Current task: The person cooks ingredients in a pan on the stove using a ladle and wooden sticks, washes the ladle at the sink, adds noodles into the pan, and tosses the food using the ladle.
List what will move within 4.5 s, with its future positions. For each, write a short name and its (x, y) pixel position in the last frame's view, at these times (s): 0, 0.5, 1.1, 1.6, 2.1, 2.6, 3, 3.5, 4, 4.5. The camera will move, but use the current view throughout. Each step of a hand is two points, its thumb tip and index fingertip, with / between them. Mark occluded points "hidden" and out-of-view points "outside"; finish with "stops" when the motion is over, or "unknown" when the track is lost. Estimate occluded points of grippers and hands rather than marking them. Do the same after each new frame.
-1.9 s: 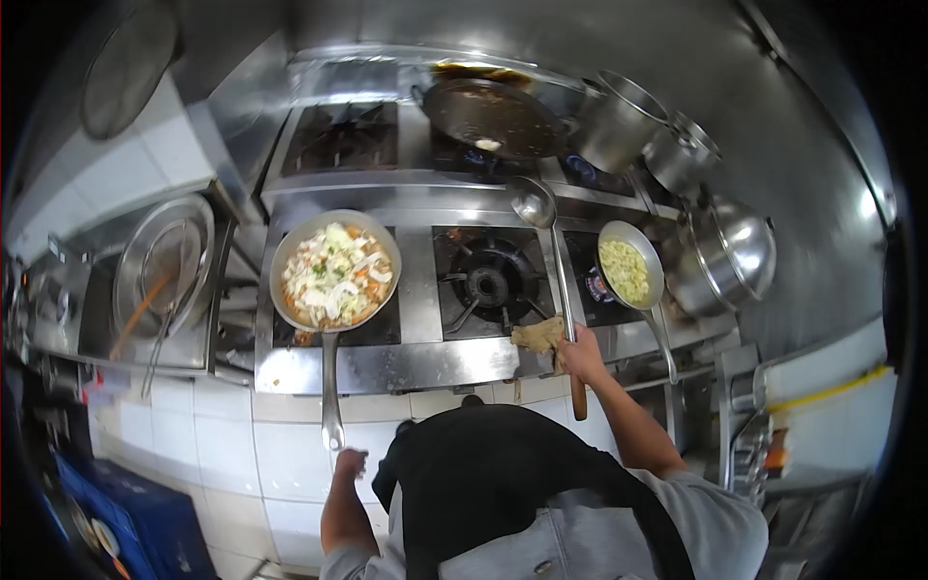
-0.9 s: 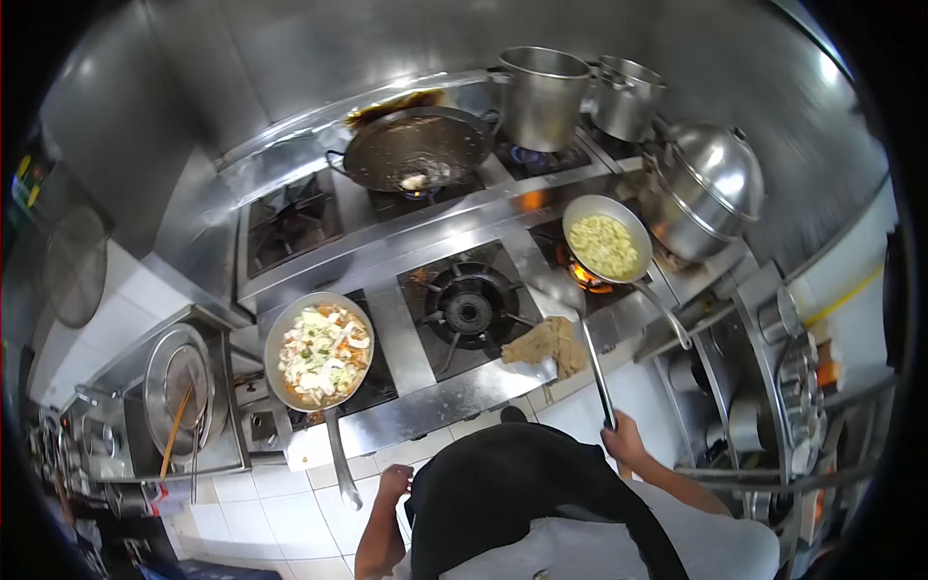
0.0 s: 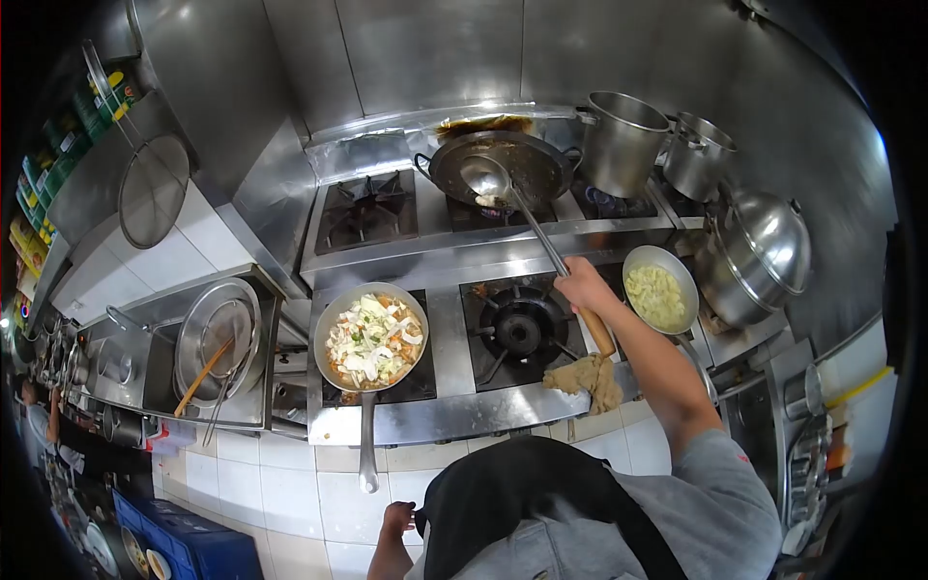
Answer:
steel ladle with wooden handle: (536, 232) (530, 234) (526, 241) (521, 238) (464, 300) (500, 345) (517, 348) stops
left hand: (415, 505)/(415, 506) (414, 494)/(412, 496) (412, 494)/(411, 496) (410, 493)/(409, 496) (410, 511)/(412, 514) (409, 531)/(408, 529) (401, 507)/(401, 511) (388, 473)/(393, 478) (395, 446)/(395, 451) (388, 446)/(385, 450)
right hand: (561, 281)/(565, 282) (560, 278)/(564, 279) (557, 292)/(562, 289) (552, 292)/(557, 290) (485, 352)/(490, 351) (507, 380)/(503, 381) (540, 387)/(544, 387) (577, 393)/(583, 382) (569, 445)/(575, 435) (513, 459)/(524, 451)

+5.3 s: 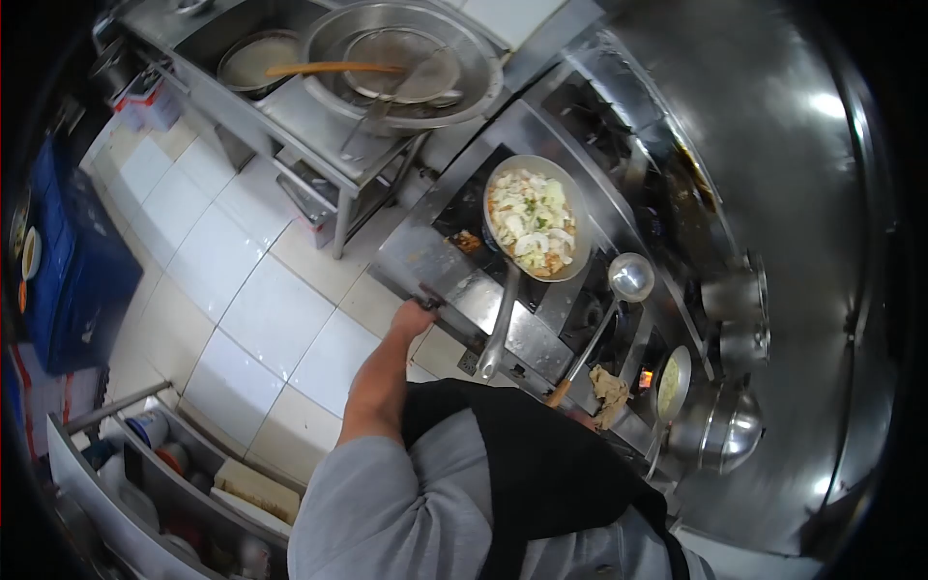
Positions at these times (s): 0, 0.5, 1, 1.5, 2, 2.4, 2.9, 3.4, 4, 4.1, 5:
steel ladle with wooden handle: (597, 333) (601, 330) (619, 303) (599, 285) (603, 280) (602, 285) (582, 307) (580, 309) (570, 307) (576, 300) (577, 317)
left hand: (437, 314)/(421, 314) (354, 372)/(342, 383) (394, 359)/(383, 358) (351, 390)/(344, 395) (359, 362)/(353, 367) (357, 367)/(349, 371) (360, 371)/(352, 372) (364, 368)/(355, 367) (353, 375)/(344, 377) stops
right hand: (559, 419)/(568, 419) (570, 369)/(573, 370) (620, 379)/(625, 373) (619, 354)/(622, 343) (619, 358)/(623, 347) (611, 363)/(614, 355) (598, 391)/(599, 384) (595, 392)/(598, 384) (587, 391)/(588, 383) (592, 385)/(594, 377) (595, 398)/(596, 391)

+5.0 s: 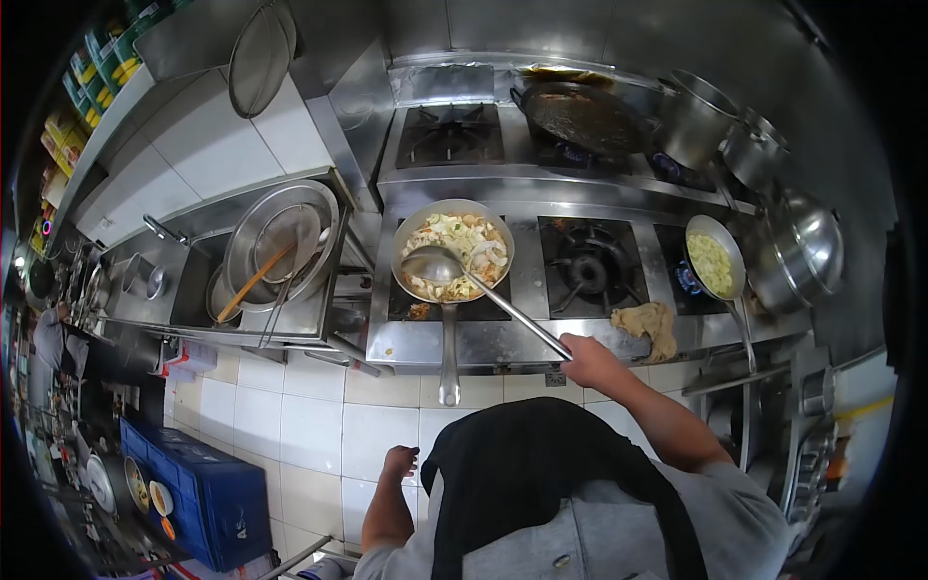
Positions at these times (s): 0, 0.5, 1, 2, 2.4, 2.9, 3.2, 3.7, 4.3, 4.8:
steel ladle with wooden handle: (508, 307) (542, 290) (546, 290) (503, 276) (552, 273) (586, 277) stops
left hand: (418, 449)/(415, 453) (418, 447)/(416, 452) (420, 439)/(420, 445) (408, 457)/(408, 464) (417, 446)/(417, 455) (421, 446)/(417, 451) (435, 443)/(430, 445) (522, 445)/(513, 447) (544, 449)/(534, 451) (583, 423)/(574, 426)
right hand: (568, 361)/(569, 352) (593, 351)/(595, 341) (599, 358)/(602, 352) (565, 323)/(564, 311) (578, 349)/(575, 342) (592, 337)/(596, 336) (613, 400)/(613, 407) (669, 390)/(666, 396) (744, 353)/(747, 346) (742, 357)/(742, 346)

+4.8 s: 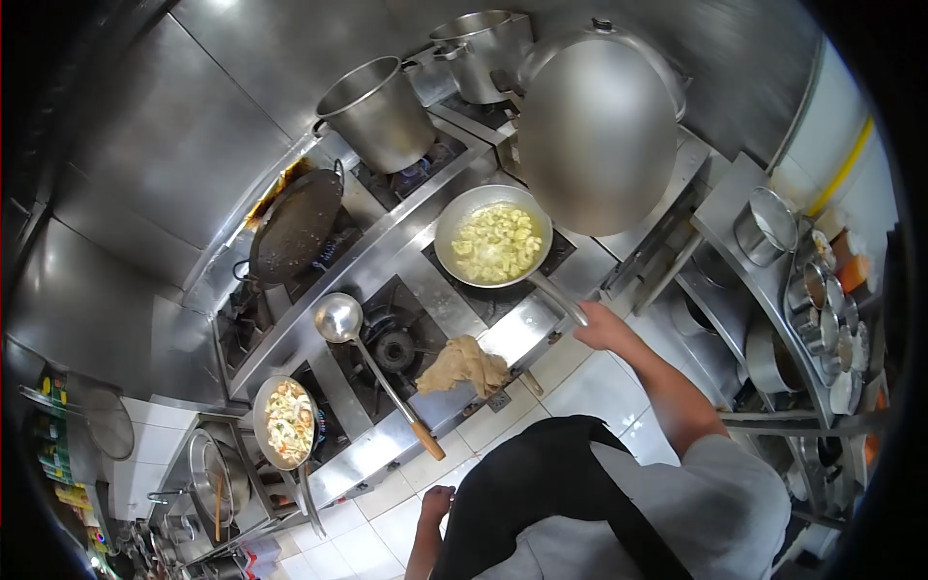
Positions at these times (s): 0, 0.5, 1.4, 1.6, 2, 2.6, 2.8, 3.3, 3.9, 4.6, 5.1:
tan cleaning cloth: (464, 367) (464, 367) (464, 367) (464, 367) (464, 367) (435, 421) (474, 383) (434, 295) (484, 364) (512, 349) (477, 376)
left hand: (454, 489)/(451, 492) (465, 522)/(465, 518) (441, 517)/(443, 522) (446, 515)/(446, 515) (471, 551)/(468, 548) (476, 531)/(475, 528) (463, 532)/(461, 531) (478, 551)/(479, 549) (463, 542)/(463, 541) (481, 541)/(479, 542) (480, 532)/(483, 536)
right hand: (581, 329)/(577, 311) (620, 368)/(622, 368) (521, 384)/(533, 382) (507, 385)/(517, 378) (515, 396)/(524, 395) (448, 419)/(435, 409) (472, 380)/(462, 368) (404, 300)/(405, 279) (476, 373)/(470, 350) (501, 363)/(493, 346) (473, 372)/(460, 353)

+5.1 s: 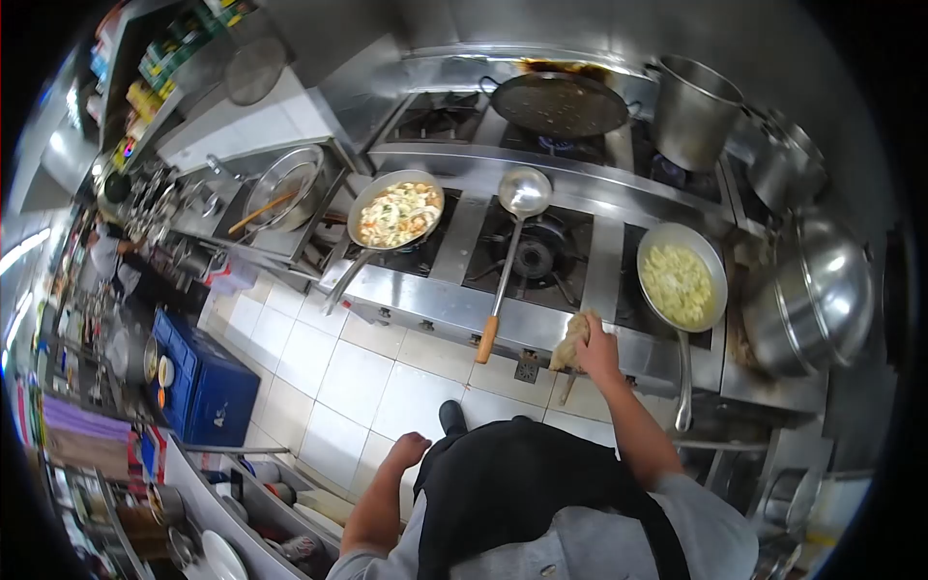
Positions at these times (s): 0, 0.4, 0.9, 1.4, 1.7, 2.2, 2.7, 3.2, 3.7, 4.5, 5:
left hand: (429, 441)/(425, 446) (407, 479)/(409, 482) (432, 409)/(427, 414) (424, 436)/(412, 439) (438, 438)/(426, 442) (434, 434)/(424, 436) (412, 436)/(411, 440) (376, 505)/(382, 511) outside (217, 519)/(225, 528) (256, 463)/(258, 468)
right hand: (583, 336)/(591, 315) (553, 390)/(553, 382) (601, 428)/(603, 430) (574, 429)/(576, 427) (580, 416)/(585, 420) unknown

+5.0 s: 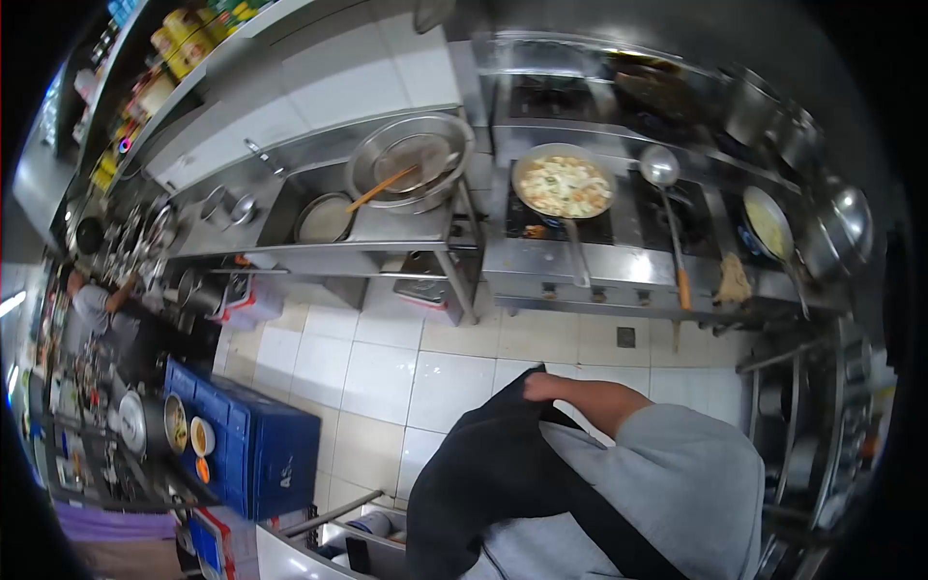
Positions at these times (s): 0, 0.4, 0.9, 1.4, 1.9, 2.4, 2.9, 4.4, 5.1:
tan cleaning cloth: (732, 281) (732, 281) (732, 281) (731, 273) (578, 323) (515, 233) (521, 237) (505, 242) (505, 249)
left hand: (429, 521)/(430, 526) (409, 459)/(410, 461) (481, 455)/(481, 456) (553, 377)/(543, 381) (572, 299)/(575, 299) (520, 257)/(516, 233) (526, 250)/(529, 233) (512, 263)/(515, 244) (509, 267)/(516, 247)
right hand: (534, 400)/(539, 398) (612, 456)/(616, 458) (639, 427)/(643, 430) (731, 279)/(732, 279) (607, 319)/(596, 315) (621, 394)/(624, 394) (620, 400)/(621, 404) (630, 405)/(630, 408) (617, 409)/(617, 411)

